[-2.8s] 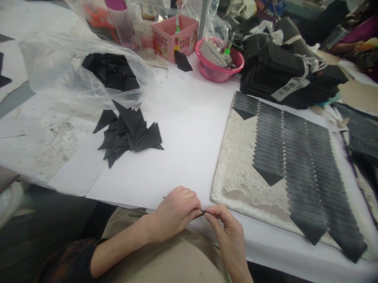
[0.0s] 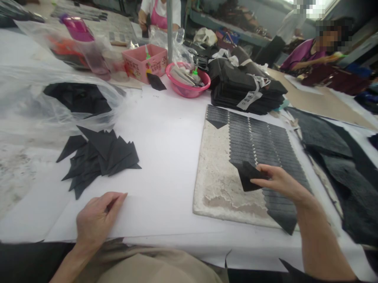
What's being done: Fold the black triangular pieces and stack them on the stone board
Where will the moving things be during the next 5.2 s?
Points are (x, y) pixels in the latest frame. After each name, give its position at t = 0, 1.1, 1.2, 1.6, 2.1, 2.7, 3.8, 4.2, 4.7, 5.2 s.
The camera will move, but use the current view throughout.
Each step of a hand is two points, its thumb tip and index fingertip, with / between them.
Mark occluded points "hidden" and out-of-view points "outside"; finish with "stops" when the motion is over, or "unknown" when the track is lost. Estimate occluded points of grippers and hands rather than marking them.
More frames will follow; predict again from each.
black triangular piece: (249, 177) (180, 224) (179, 225) (178, 224) (168, 226) (165, 227) (165, 228) (162, 224) (167, 226) (169, 227)
black triangular piece: (241, 167) (211, 187) (210, 186) (211, 187) stops
left hand: (122, 197)/(120, 198) (170, 215)/(171, 203) (167, 216)/(170, 204) (164, 216)/(165, 208) (161, 209)/(164, 210) (156, 217)/(162, 211) (157, 219)/(161, 210) (153, 217)/(160, 207) (155, 224)/(164, 210) (157, 224)/(166, 211)
right hand: (248, 182)/(251, 180) (212, 183)/(214, 178) (213, 181)/(212, 178) (212, 184)/(212, 180) (172, 215)/(172, 215) (173, 218)/(165, 214) (171, 219)/(164, 214) (168, 214)/(162, 210) (172, 220)/(169, 217) (173, 220)/(169, 216)

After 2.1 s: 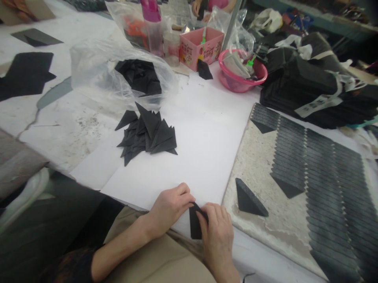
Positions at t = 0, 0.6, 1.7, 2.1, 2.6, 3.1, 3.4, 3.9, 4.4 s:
black triangular piece: (196, 221) (193, 221) (193, 222) (191, 217) (195, 220) (197, 222) (192, 213) (192, 214) (194, 215)
left hand: (192, 201)/(194, 203) (188, 208)/(193, 204) (186, 209)/(191, 202) (184, 207)/(190, 199) (186, 215)/(194, 203) (188, 215)/(195, 205) (185, 207)/(193, 198) (187, 208)/(194, 198) (188, 213)/(197, 203)
right hand: (201, 211)/(201, 211) (201, 214)/(194, 207) (200, 215)/(193, 207) (198, 208)/(192, 203) (202, 217)/(198, 212) (202, 217)/(198, 211) (197, 208)/(194, 203) (201, 209)/(196, 206) (203, 218)/(199, 215)

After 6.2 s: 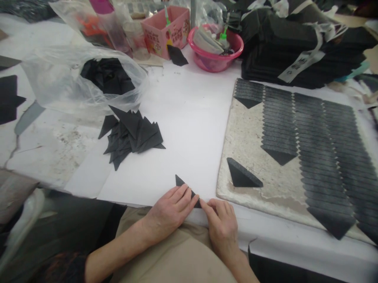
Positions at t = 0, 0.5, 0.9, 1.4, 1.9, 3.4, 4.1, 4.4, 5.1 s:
black triangular piece: (186, 191) (185, 189) (184, 188) (184, 188) (184, 188) (187, 205) (196, 218) (207, 218) (199, 220)
left hand: (190, 206)/(198, 197) (192, 208)/(200, 200) (193, 208)/(201, 201) (194, 209)/(203, 203) (194, 210)/(203, 202) (200, 213)/(199, 216) (203, 220)/(202, 224) (204, 219)/(203, 225) (205, 222)/(206, 225)
right hand: (207, 209)/(201, 200) (209, 211)/(203, 208) (210, 211)/(205, 207) (212, 212)/(208, 208) (211, 212)/(206, 209) (209, 220)/(208, 216) (210, 219)/(210, 222) (211, 219)/(211, 217) (214, 219)/(214, 224)

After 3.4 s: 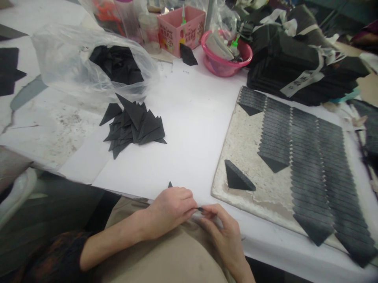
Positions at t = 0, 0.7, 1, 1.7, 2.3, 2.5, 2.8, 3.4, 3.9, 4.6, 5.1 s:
black triangular piece: (183, 200) (191, 213) (202, 213) (194, 214) (197, 208) (198, 208) (201, 209) (213, 205) (207, 197) (214, 207) (207, 216)
left hand: (195, 209)/(193, 212) (197, 215)/(196, 219) (198, 215)/(197, 220) (199, 217)/(200, 220) (211, 212)/(207, 218) (211, 212)/(208, 218) (213, 213)/(205, 218) (210, 207)/(213, 210) (202, 206)/(217, 205) (212, 207)/(219, 203) (215, 211)/(212, 216)
right hand: (203, 216)/(202, 212) (204, 215)/(203, 218) (205, 215)/(205, 213) (208, 215)/(207, 220) (214, 211)/(212, 212) (217, 209)/(213, 214) (223, 210)/(220, 215) (236, 202)/(227, 204) (235, 203)/(219, 209) (220, 211)/(220, 217) (222, 211)/(220, 216)

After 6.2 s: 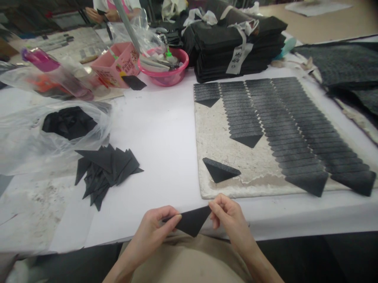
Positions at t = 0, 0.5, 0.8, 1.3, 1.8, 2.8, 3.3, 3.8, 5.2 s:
black triangular piece: (193, 220) (189, 216) (184, 216) (181, 223) (135, 186) hidden hidden hidden hidden
black triangular piece: (220, 171) (220, 171) (220, 171) (220, 171) (220, 171) (190, 212) (187, 215) stops
left hand: (180, 215)/(178, 227) (172, 211)/(170, 222) (170, 210)/(168, 220) (167, 211)/(166, 218) (108, 192)/(117, 192) (171, 212)/(173, 215) (175, 206)/(176, 200) (172, 208)/(176, 203) (174, 209)/(177, 202)
right hand: (210, 200)/(213, 213) (207, 197)/(210, 211) (200, 208)/(201, 211) (192, 213)/(196, 222) (213, 182)/(214, 183) (190, 209)/(186, 204) (191, 208)/(184, 202) (192, 209)/(181, 203) (193, 210)/(181, 203)

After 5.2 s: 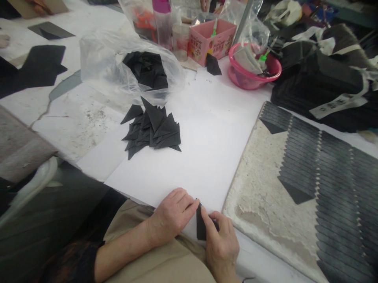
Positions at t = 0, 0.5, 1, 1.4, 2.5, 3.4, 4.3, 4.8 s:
black triangular piece: (201, 222) (202, 224) (203, 224) (204, 225) (200, 223) (202, 222) (200, 214) (199, 210)
left hand: (194, 209)/(199, 204) (194, 210)/(201, 206) (194, 212)/(202, 206) (193, 214)/(203, 208) (194, 213)/(202, 208) (197, 220)/(206, 215) (198, 218)/(205, 211) (200, 221)/(208, 214)
right hand: (210, 223)/(203, 208) (210, 222)/(203, 207) (211, 222)/(206, 210) (214, 225)/(208, 214) (210, 222)/(205, 215) (215, 230)/(209, 220) (214, 228)/(208, 220) (215, 230)/(210, 223)

